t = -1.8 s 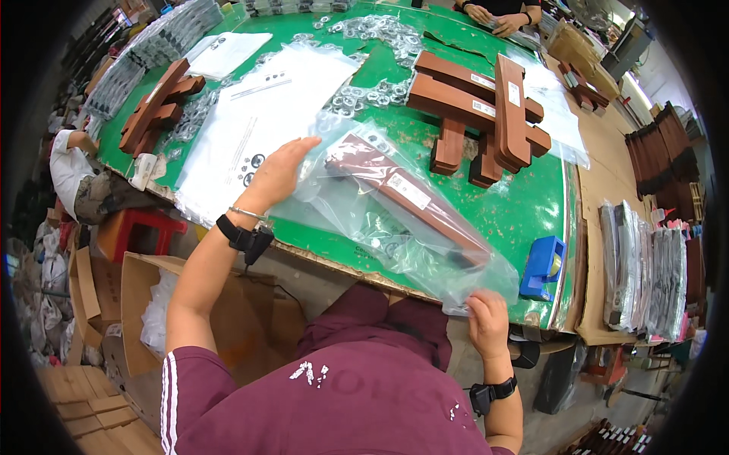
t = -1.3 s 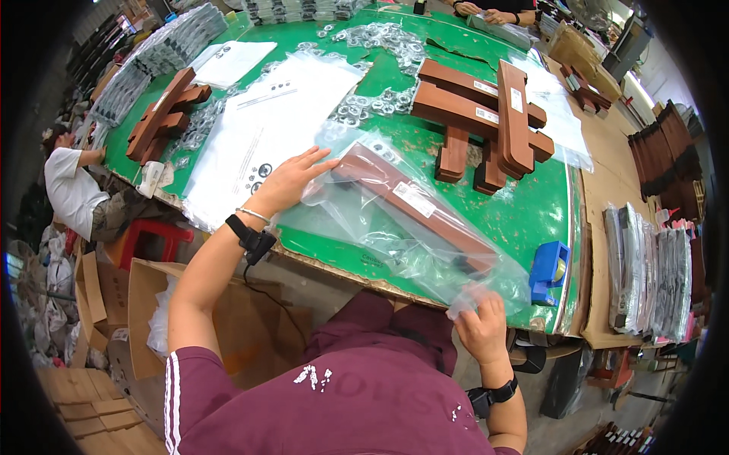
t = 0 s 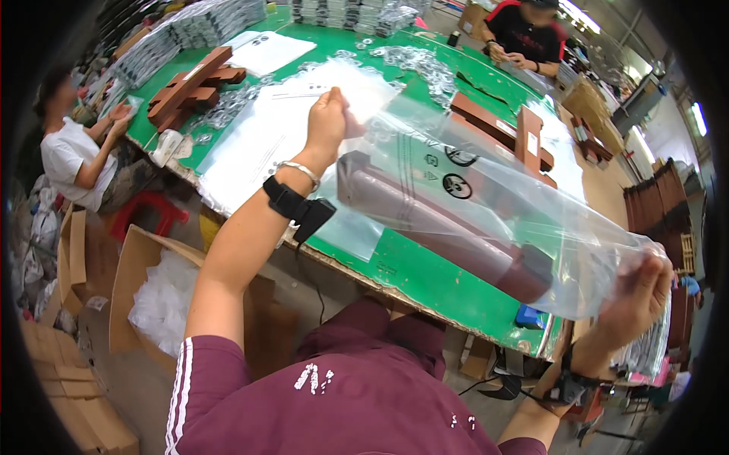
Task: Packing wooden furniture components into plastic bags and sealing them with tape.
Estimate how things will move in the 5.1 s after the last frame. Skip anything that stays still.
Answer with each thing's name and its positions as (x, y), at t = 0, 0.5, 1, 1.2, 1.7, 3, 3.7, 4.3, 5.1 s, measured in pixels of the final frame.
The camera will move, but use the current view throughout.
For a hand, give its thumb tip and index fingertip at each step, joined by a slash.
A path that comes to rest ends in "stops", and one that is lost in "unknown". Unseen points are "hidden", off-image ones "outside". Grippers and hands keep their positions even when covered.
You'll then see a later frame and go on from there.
clear plastic bag with warning symbols: (478, 205) (436, 253) (441, 244) (442, 242) (433, 242) (431, 246) (435, 234) (543, 166) (591, 341)
brown wooden furniture leg: (439, 225) (398, 258) (405, 253) (409, 251) (390, 241) (399, 256) (402, 249) (485, 234) (521, 370)
left hand: (337, 87)/(350, 105) (367, 109)/(360, 125) (375, 128)/(368, 144) (374, 120)/(368, 119) (457, 325)/(483, 285) (412, 176)/(404, 138) (377, 152)/(364, 160) (373, 137)/(396, 149) (441, 262)/(466, 276)
right hand: (655, 261)/(646, 257) (570, 330)/(564, 336) (530, 272)/(539, 264) (524, 267)/(540, 261) (507, 324)/(516, 313) (511, 289)/(529, 287) (538, 276)/(538, 283) unknown

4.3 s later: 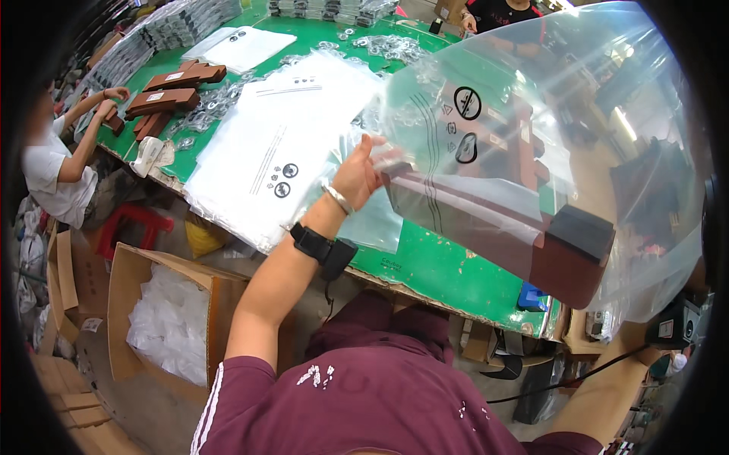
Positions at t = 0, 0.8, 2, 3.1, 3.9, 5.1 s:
clear plastic bag with warning symbols: (541, 159) (594, 316) (553, 245) (435, 247) (425, 248) (423, 247)
brown wooden furniture leg: (490, 227) (534, 350) (486, 259) (389, 244) (385, 233) (380, 233)
left hand: (360, 134)/(383, 144) (441, 254)/(465, 264) (390, 147)/(400, 167) (400, 222)/(423, 188) (435, 307)/(459, 296) (439, 326)/(455, 309)

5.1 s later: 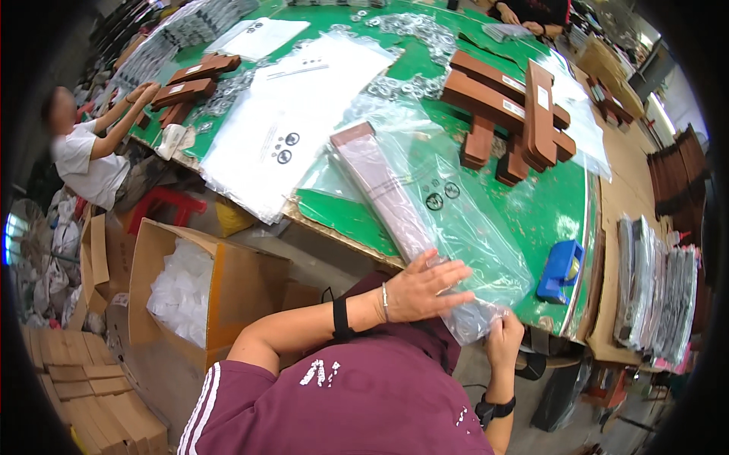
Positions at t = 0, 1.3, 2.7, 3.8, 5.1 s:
clear plastic bag with warning symbols: (433, 222) (434, 209) (424, 223) (417, 222) (429, 216)
left hand: (443, 311)/(460, 293) (333, 150)/(330, 140) (335, 144)/(333, 147) (333, 145)/(333, 149) (327, 142)/(329, 146)
right hand: (498, 313)/(497, 311) (461, 275)/(464, 242) (378, 183)/(377, 165) (359, 179)/(355, 166) (399, 161)/(399, 165)

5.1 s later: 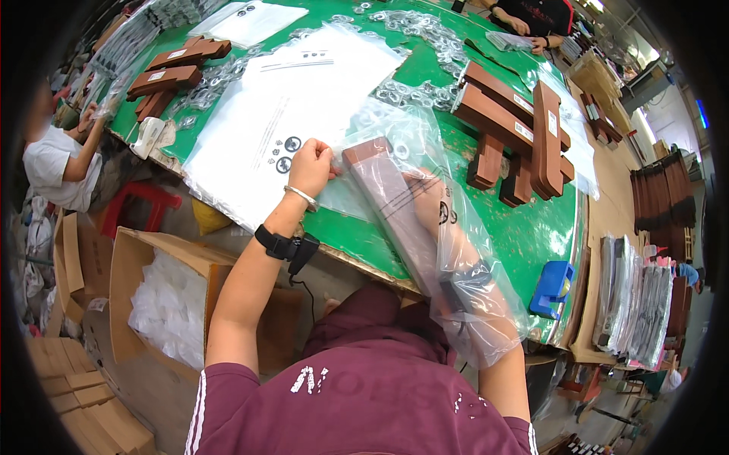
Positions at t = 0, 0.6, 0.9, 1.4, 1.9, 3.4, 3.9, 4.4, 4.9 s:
clear plastic bag with warning symbols: (433, 233) (441, 245) (448, 243) (447, 244) (442, 241) (439, 245) (447, 244) (479, 235) (477, 233)
brown wooden furniture leg: (401, 216) (406, 240) (410, 240) (409, 245) (406, 242) (403, 247) (407, 250) (424, 253) (427, 252)
left hand: (329, 149)/(330, 154) (416, 161)/(400, 131) (414, 153)/(403, 132) (411, 154)/(403, 143) (407, 151)/(395, 143) (416, 143)/(377, 132) (406, 130)/(379, 133) (392, 99)/(375, 120) (387, 89)/(375, 115)
right hand: (405, 175)/(403, 179) (422, 226)/(422, 201) (419, 191)/(414, 165) (422, 205)/(418, 190) (427, 210)/(424, 184) (500, 311)/(527, 318) (519, 308)/(518, 304) (587, 336)/(575, 319) (600, 343)/(602, 318)

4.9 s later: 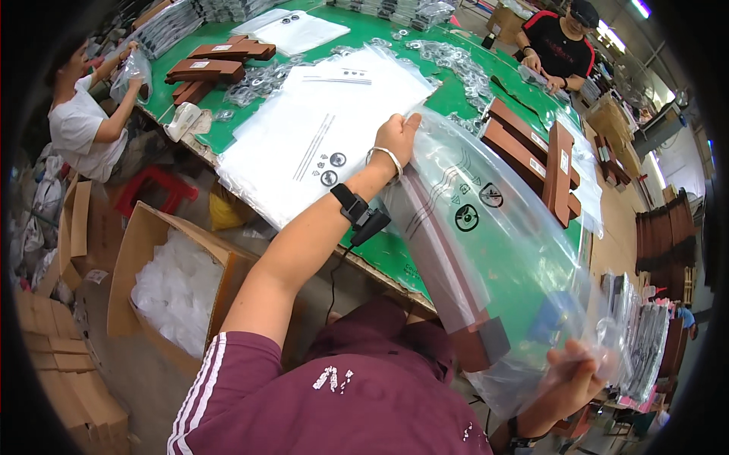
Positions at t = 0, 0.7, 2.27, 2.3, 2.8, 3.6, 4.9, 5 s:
clear plastic bag with warning symbols: (490, 250) (464, 237) (456, 252) (455, 252) (459, 251) (457, 237) (459, 232) (459, 230)
brown wooden furniture leg: (442, 264) (427, 246) (429, 221) (428, 221) (430, 218) (434, 223) (434, 218) (432, 216)
left hand: (420, 114)/(406, 136) (448, 153)/(438, 128) (423, 320)/(447, 324) (422, 320)/(446, 324) (432, 323)/(449, 317) (429, 313)/(438, 311) (427, 304)/(438, 286) (422, 301)/(432, 285)
right hand: (597, 358)/(599, 337) (518, 321)/(512, 322) (506, 338)/(502, 331) (509, 339)/(505, 332) (506, 328)/(531, 302) (507, 311)/(501, 316) (437, 297)/(447, 297) (438, 293)/(447, 293)

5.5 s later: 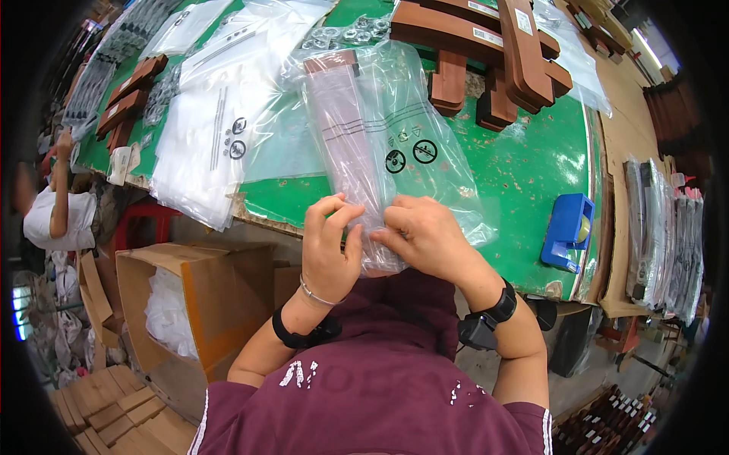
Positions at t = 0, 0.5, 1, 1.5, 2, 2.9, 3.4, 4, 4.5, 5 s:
brown wooden furniture leg: (350, 148) (343, 142) (343, 139) (341, 135) (334, 135) (337, 131) stops
left hand: (357, 228)/(359, 206) (406, 271)/(407, 219) (398, 261)/(406, 218) (393, 259)/(406, 221) (380, 253)/(395, 223) (378, 257)/(376, 208) (383, 256)/(377, 204) unknown
right hand: (376, 236)/(402, 232) (446, 190)/(452, 170) (488, 226)/(486, 221) (480, 201)/(488, 201) (468, 207)/(473, 203) (486, 249)/(421, 209) (438, 222)/(433, 199) (484, 221)/(481, 199) (492, 219)/(498, 206) (470, 210)/(468, 202)

